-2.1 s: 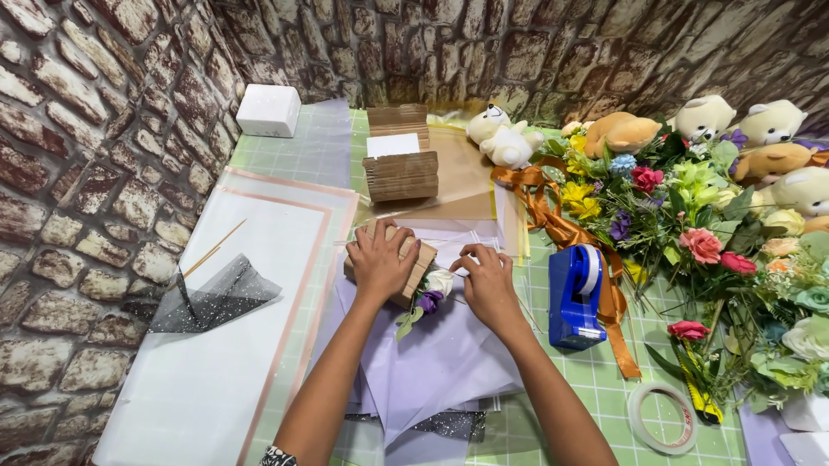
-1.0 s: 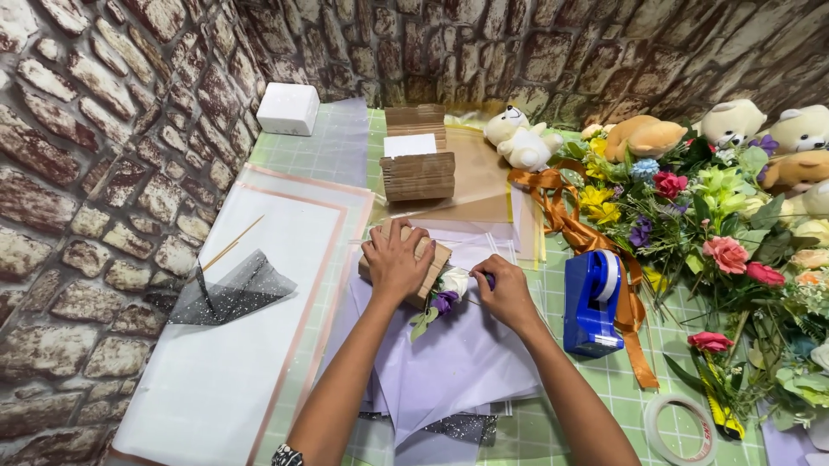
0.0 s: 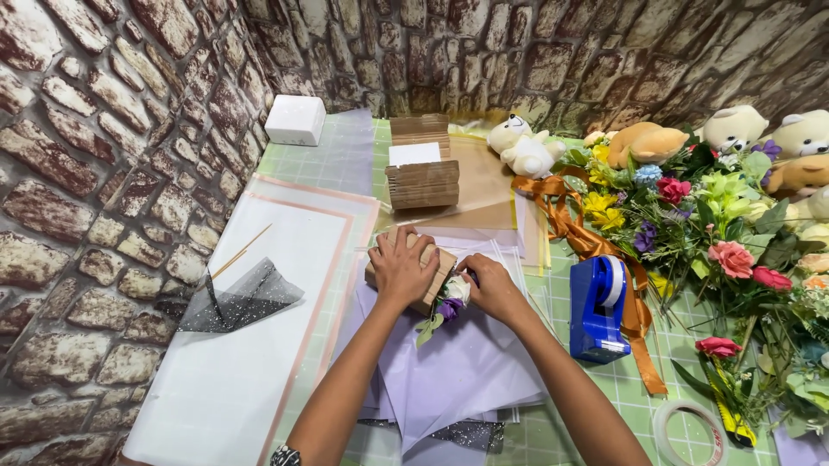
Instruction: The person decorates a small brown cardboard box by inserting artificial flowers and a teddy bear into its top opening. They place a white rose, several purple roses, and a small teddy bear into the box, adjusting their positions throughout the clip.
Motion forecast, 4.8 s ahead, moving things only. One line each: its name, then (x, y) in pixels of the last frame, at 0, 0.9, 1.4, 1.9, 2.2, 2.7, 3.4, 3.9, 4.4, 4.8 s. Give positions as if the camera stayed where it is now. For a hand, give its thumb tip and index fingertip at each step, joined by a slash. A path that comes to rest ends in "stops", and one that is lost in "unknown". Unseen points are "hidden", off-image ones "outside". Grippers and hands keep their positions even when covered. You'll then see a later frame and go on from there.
small brown cardboard box with flowers: (414, 277) (414, 275) (413, 277) (415, 276) (414, 276) (403, 269) stops
purple artificial rose: (471, 276) (469, 272) (478, 268) (471, 266) (468, 268) (472, 273) (472, 272) (476, 274) (501, 271) (500, 268)
left hand: (435, 255)/(428, 248) (435, 253)/(428, 248) (435, 253)/(427, 248) (435, 255)/(428, 248) (435, 254)/(427, 249) (453, 266)/(458, 256) (450, 278)/(454, 265) (455, 273)/(452, 274) stops
right hand: (462, 275)/(459, 270) (465, 277)/(457, 265) (469, 275)/(465, 255) (468, 284)/(462, 250) (455, 283)/(462, 250) (463, 282)/(465, 259) (464, 276)/(471, 258) (469, 274)/(475, 259) (491, 272)/(504, 256) (490, 270)/(497, 260)

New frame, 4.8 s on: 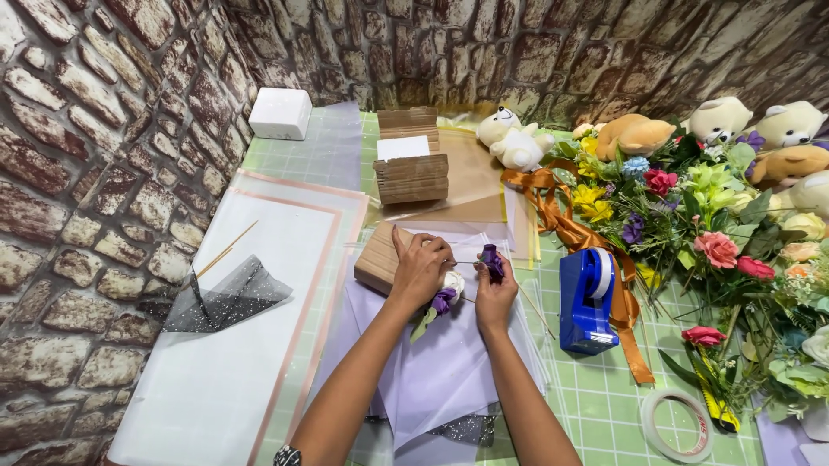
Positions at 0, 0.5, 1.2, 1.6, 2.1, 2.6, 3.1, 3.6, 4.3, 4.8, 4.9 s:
small brown cardboard box with flowers: (389, 261) (388, 262) (390, 262) (391, 262) (400, 262) (404, 261) stops
purple artificial rose: (491, 260) (486, 263) (481, 261) (482, 261) (477, 275) (478, 269) (470, 269) (472, 268) hidden hidden hidden
left hand: (452, 263)/(448, 266) (448, 262)/(447, 265) (449, 262)/(451, 265) (458, 260)/(453, 261) (429, 238)/(400, 223) (435, 237)/(407, 227) stops
right hand: (481, 263)/(488, 252) (471, 264)/(479, 256) (471, 265)/(478, 256) (480, 263)/(483, 256) (464, 276)/(463, 270) (466, 268)/(466, 267) (458, 266)/(460, 267) (463, 267)/(464, 266) stops

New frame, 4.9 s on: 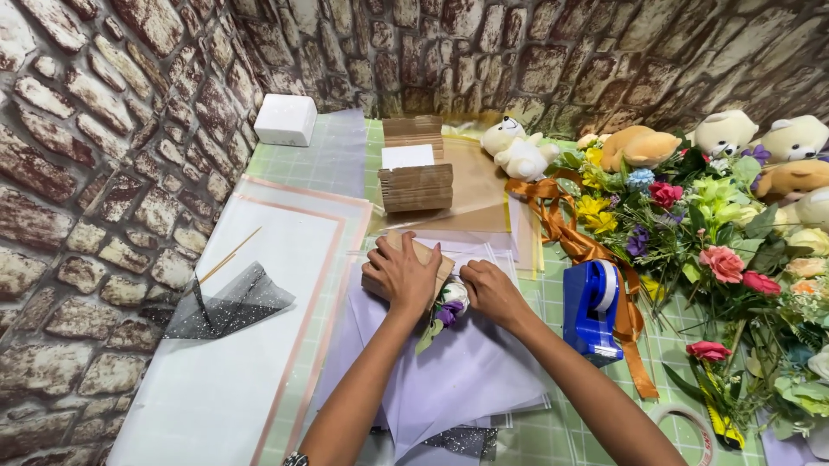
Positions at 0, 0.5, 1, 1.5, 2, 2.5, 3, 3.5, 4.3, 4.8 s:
small brown cardboard box with flowers: (408, 272) (409, 272) (408, 272) (409, 271) (409, 271) (409, 272) (408, 272) (409, 271) (417, 294) (434, 325)
purple artificial rose: hidden hidden hidden (473, 293) (470, 292) (456, 283) (454, 284) (452, 284) (438, 291) (438, 291)
left hand: (439, 248)/(411, 240) (439, 248)/(411, 240) (438, 249)/(410, 241) (435, 246)/(410, 240) (431, 247)/(410, 239) (430, 246)/(409, 239) (431, 246)/(409, 241) (430, 246)/(409, 240) (413, 283)/(389, 265) (441, 316)/(411, 298)
right hand: (466, 281)/(466, 283) (462, 284)/(462, 284) (453, 285)/(457, 284) (470, 288)/(471, 270) (461, 284)/(462, 280) (461, 279)/(463, 280) (465, 280)/(456, 279) (465, 286)/(456, 265) (476, 302)/(502, 272) (501, 291)/(494, 277)

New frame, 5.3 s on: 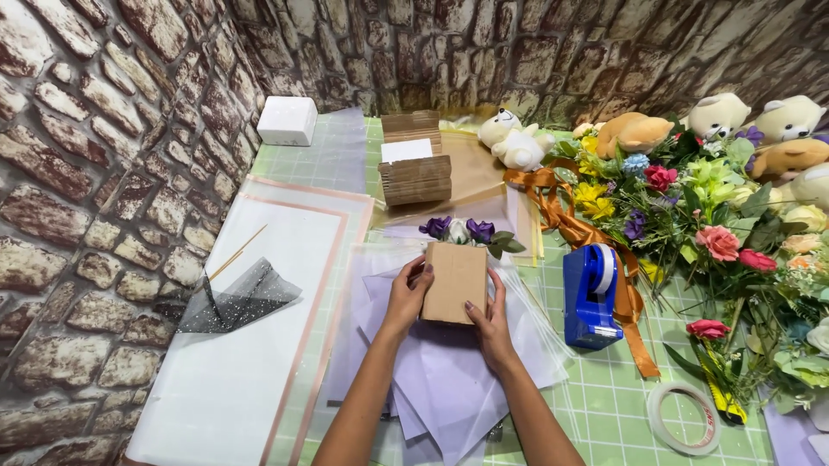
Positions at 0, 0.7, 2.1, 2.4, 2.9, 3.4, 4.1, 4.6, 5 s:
small brown cardboard box with flowers: (455, 282) (457, 287) (457, 277) (457, 277) (457, 277) (458, 280) (447, 267) (443, 261) (429, 279)
left hand: (433, 266)/(424, 257) (443, 299)/(425, 267) (461, 314)/(423, 261) (466, 319)/(425, 263) (465, 318)/(426, 262) (465, 322)/(428, 266) (424, 291)/(432, 277) (471, 301)/(430, 250) (411, 324)/(426, 262)
right hand: (468, 304)/(494, 271) (473, 302)/(498, 273) (470, 298)/(489, 268) (470, 299)/(489, 270) (467, 301)/(489, 268) (484, 299)/(489, 272) (474, 296)/(480, 272) (478, 295)/(471, 284) (494, 290)/(494, 282)

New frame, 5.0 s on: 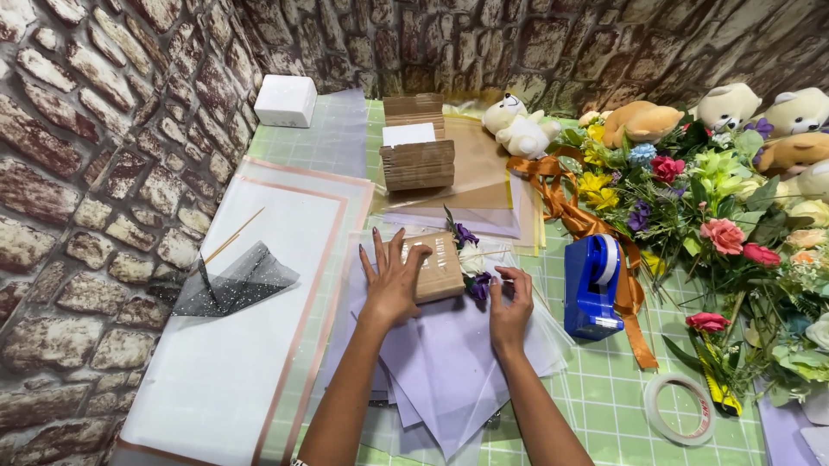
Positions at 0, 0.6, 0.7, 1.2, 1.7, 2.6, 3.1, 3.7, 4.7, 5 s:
thin wooden skewer: (487, 252) (495, 273) stops
left hand: (411, 311)/(428, 249) (446, 317)/(456, 246) (447, 316)/(458, 246) (460, 313)/(461, 244) unknown
right hand: (496, 279)/(497, 271) (478, 278)/(486, 279) (482, 277)/(486, 285) (489, 277)/(488, 285) (488, 274)/(488, 280) (505, 277)/(502, 284) (523, 276)/(523, 269) (523, 269)/(517, 272) (495, 271)/(504, 260) (481, 278)/(491, 273)

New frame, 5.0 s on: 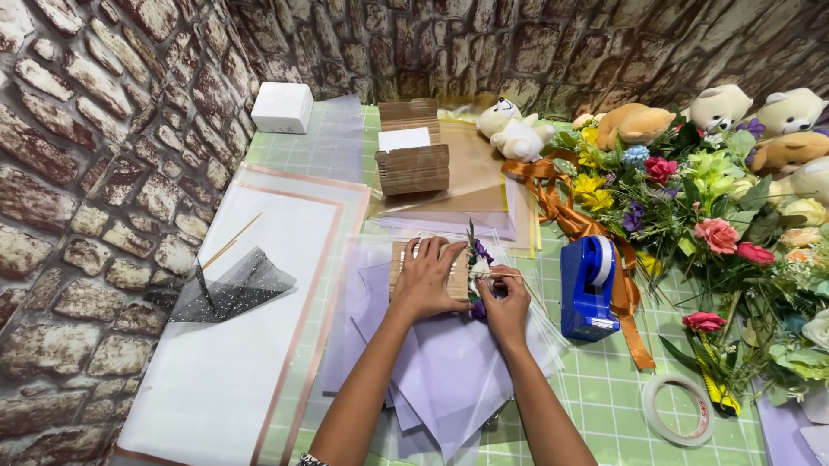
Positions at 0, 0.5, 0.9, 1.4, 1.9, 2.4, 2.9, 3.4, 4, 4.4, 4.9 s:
small brown cardboard box with flowers: (430, 273) (427, 262) (427, 255) (427, 255) (427, 255) (427, 255) (427, 255) (427, 255) (427, 255) (427, 260) (413, 251)
thin wooden skewer: (496, 274) (498, 262) (498, 255) stops
light brown teddy bear: (633, 126) (633, 126) (633, 126) (633, 126) (633, 126) (633, 126) (633, 126) (632, 126) (524, 231) (533, 271) (533, 279)
left hand: (469, 310)/(464, 245) (468, 298)/(484, 264) (489, 308)/(497, 302) (465, 289)/(454, 267) (466, 295)/(462, 283) (465, 297)/(468, 293) (461, 301)/(466, 294) (461, 301)/(468, 294) (468, 294)/(467, 284) (436, 305)/(443, 217) (430, 289)/(423, 219)
right hand: (477, 281)/(487, 276) (505, 272)/(509, 260) (515, 273)/(508, 266) (490, 278)/(507, 252) (515, 272)/(516, 252) (611, 148)/(606, 142) (670, 162)/(646, 121) (630, 146)/(653, 122) (561, 248)/(542, 234) (572, 285)/(552, 279) (563, 292)/(546, 277)

